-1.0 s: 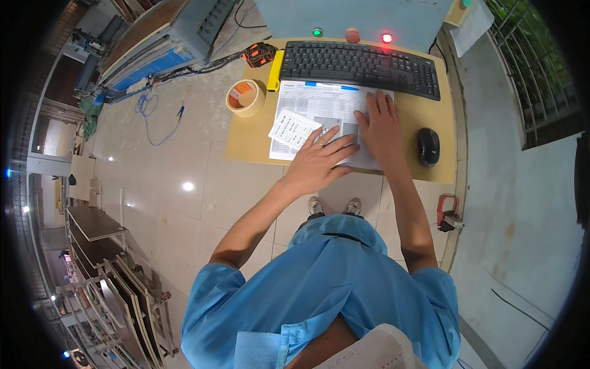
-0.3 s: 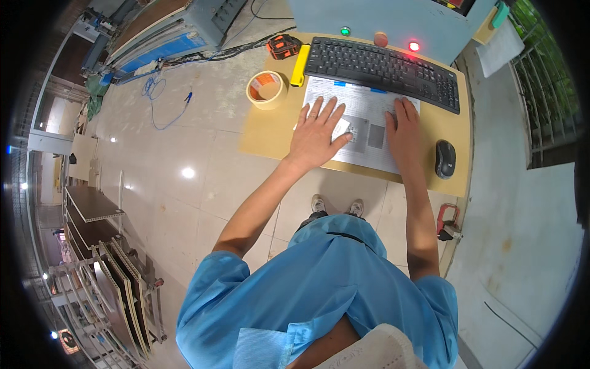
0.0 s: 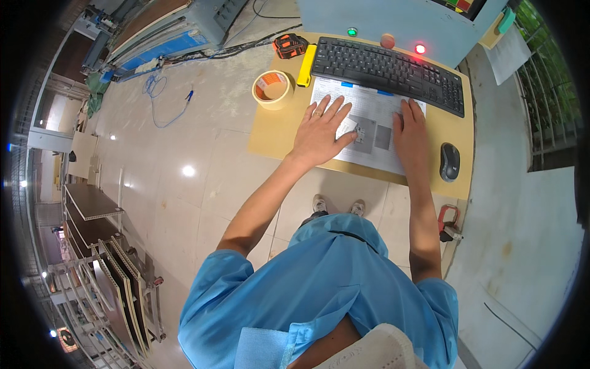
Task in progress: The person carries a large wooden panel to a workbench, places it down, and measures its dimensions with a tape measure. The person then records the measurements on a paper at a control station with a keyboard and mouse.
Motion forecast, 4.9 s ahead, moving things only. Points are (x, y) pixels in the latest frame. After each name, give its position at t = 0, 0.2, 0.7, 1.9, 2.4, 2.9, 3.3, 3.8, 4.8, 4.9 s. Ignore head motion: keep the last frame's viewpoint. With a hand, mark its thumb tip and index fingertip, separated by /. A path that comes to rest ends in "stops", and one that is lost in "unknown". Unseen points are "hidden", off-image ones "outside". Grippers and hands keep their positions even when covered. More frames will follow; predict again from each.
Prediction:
left hand: (354, 136)/(347, 104) (355, 136)/(348, 105) (324, 144)/(323, 117) (321, 141)/(314, 117) stops
right hand: (397, 115)/(405, 102) (399, 115)/(406, 103) (448, 146)/(464, 136) (442, 149)/(454, 136) (442, 151)/(455, 138) stops

